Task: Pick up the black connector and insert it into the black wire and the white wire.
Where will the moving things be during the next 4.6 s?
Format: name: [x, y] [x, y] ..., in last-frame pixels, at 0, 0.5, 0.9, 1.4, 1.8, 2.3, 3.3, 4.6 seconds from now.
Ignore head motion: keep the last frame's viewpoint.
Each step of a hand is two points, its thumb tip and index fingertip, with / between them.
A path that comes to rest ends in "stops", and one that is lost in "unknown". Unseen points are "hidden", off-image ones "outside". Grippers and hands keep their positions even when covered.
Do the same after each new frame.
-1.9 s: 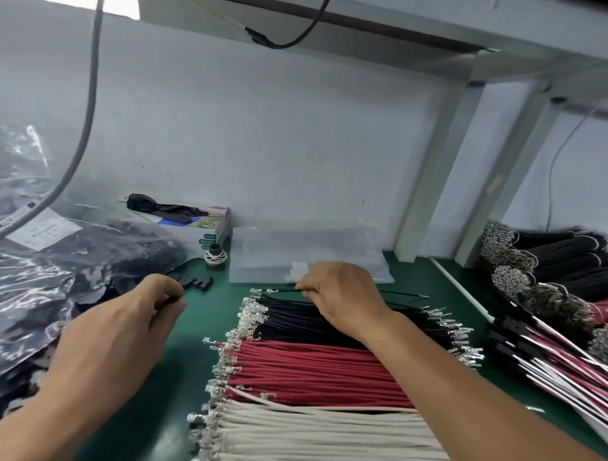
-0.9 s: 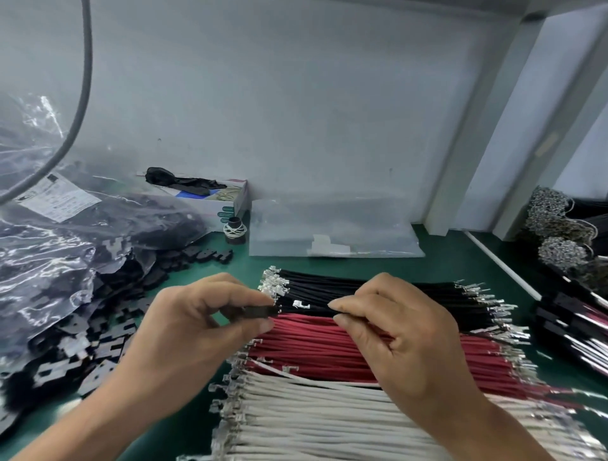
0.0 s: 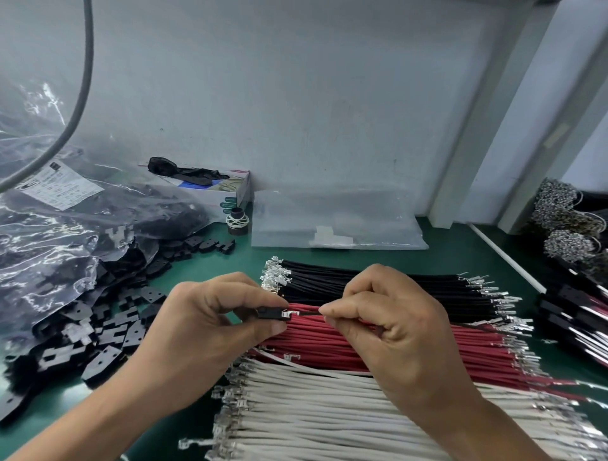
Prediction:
black plastic connector: [271, 313] [272, 320] [277, 325] [273, 320] [253, 290] [250, 288] [265, 289] [260, 296]
black wire: [409, 328] [414, 331] [411, 341] [426, 337] [394, 294] [387, 291] [395, 290] [394, 288]
red wire: hidden hidden hidden hidden hidden [393, 340] [405, 315] [404, 321]
left hand: [281, 328]/[286, 308] [295, 335]/[293, 310] [294, 342]/[300, 318] [291, 339]/[299, 322] [273, 306]/[271, 274] [262, 299]/[261, 278] [257, 295]/[264, 285] [258, 292]/[269, 294]
right hand: [325, 313]/[323, 310] [322, 320]/[318, 316] [312, 322]/[307, 319] [310, 311]/[311, 315] [308, 321]/[311, 311] [305, 340]/[309, 337] [335, 298]/[317, 288] [333, 299]/[319, 293]

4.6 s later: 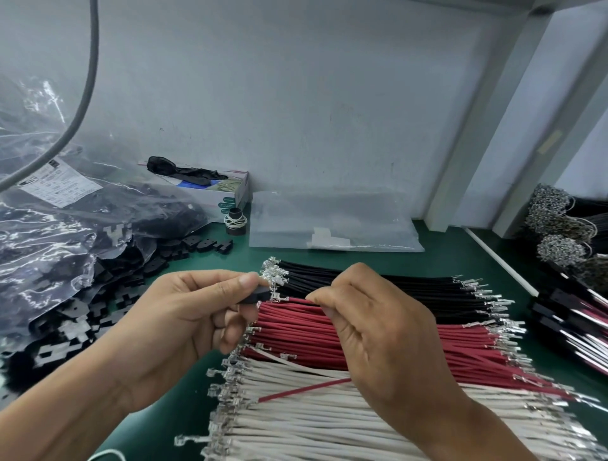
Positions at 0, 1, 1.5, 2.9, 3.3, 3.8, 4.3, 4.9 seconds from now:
black plastic connector: [257, 295] [256, 295] [268, 306] [258, 283] [253, 280] [262, 292] [262, 294] [266, 306]
black wire: [389, 289] [386, 282] [394, 299] [385, 295] [384, 294] [391, 304] [393, 309] [398, 323]
red wire: [399, 321] [396, 320] [399, 328] [387, 293] [384, 291] [392, 311] [393, 316] [398, 329]
white wire: hidden hidden hidden hidden [385, 388] [401, 334] [413, 340] [408, 352]
left hand: [256, 291]/[266, 293] [259, 296]/[267, 296] [266, 299]/[273, 304] [267, 299]/[269, 281] [262, 295]/[262, 275] [267, 312]/[270, 292] [272, 312]/[271, 293] [278, 327]/[279, 306]
right hand: [329, 299]/[316, 293] [340, 302]/[314, 281] [321, 306]/[296, 293] [326, 339]/[322, 342] [282, 391]/[291, 373] [324, 310]/[323, 318] [331, 293]/[327, 304] [311, 306]/[311, 311]

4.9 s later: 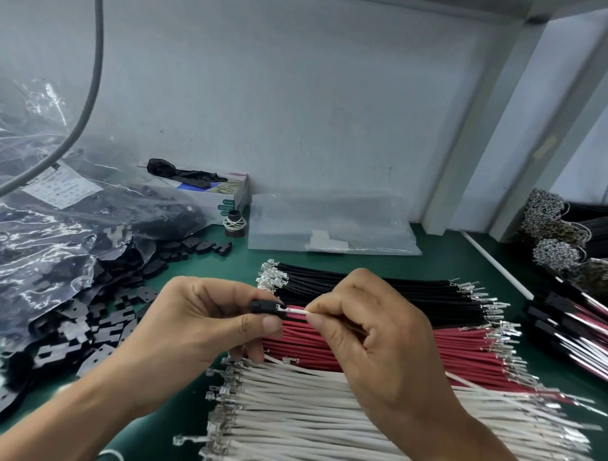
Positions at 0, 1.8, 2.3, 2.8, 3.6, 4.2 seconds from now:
black plastic connector: [265, 307] hidden hidden [543, 280] hidden hidden
white wire: [404, 354] hidden hidden outside hidden hidden
black plastic connector: hidden hidden hidden hidden [225, 280] [258, 303]
black wire: hidden hidden hidden hidden [404, 296] [398, 315]

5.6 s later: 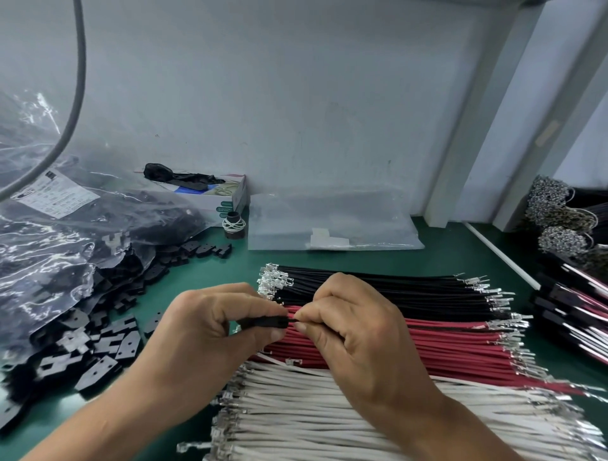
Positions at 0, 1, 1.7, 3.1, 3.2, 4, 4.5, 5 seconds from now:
black plastic connector: [267, 322] [244, 287] [253, 291] [260, 303] [262, 305] [265, 311] [268, 311] [256, 301]
black wire: [409, 326] [377, 282] [384, 289] [386, 299] [386, 301] [395, 321] [400, 315] [385, 311]
red wire: hidden [382, 316] [399, 315] [400, 320] [400, 321] [395, 317] [400, 313] [385, 309]
left hand: [284, 339]/[294, 320] [256, 299]/[256, 274] [251, 301]/[258, 284] [257, 309]/[265, 296] [258, 309]/[267, 297] [277, 330]/[282, 310] [288, 325]/[284, 308] [267, 321]/[270, 299]
right hand: [298, 313]/[301, 316] [302, 330]/[303, 332] [313, 302]/[307, 300] [313, 303]/[309, 306] [314, 302]/[311, 306] [307, 305]/[309, 313] [307, 301]/[311, 313] [284, 387]/[292, 382]

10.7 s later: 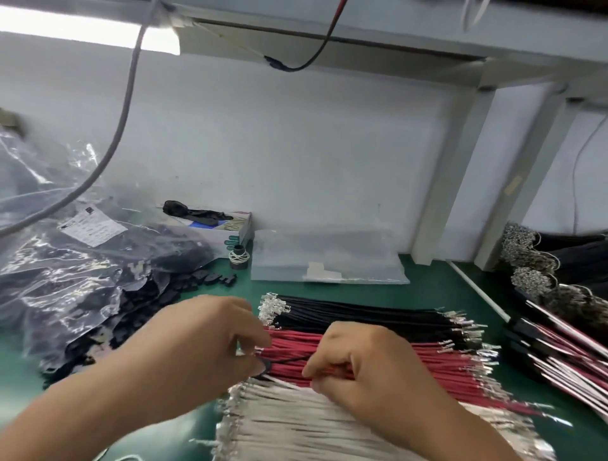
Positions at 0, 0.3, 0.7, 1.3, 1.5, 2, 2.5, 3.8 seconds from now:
black plastic connector: hidden [255, 365] [256, 333] [255, 323] [255, 330] [262, 338] [263, 332] [270, 345]
black wire: hidden [370, 357] [361, 339] [366, 334] [364, 336] [367, 343] [367, 347] [375, 361]
red wire: hidden [370, 351] [361, 336] [366, 333] [364, 336] [367, 345] [367, 347] [375, 361]
white wire: hidden [364, 391] [350, 389] [372, 361] [375, 358] [380, 358] [374, 367] [381, 376]

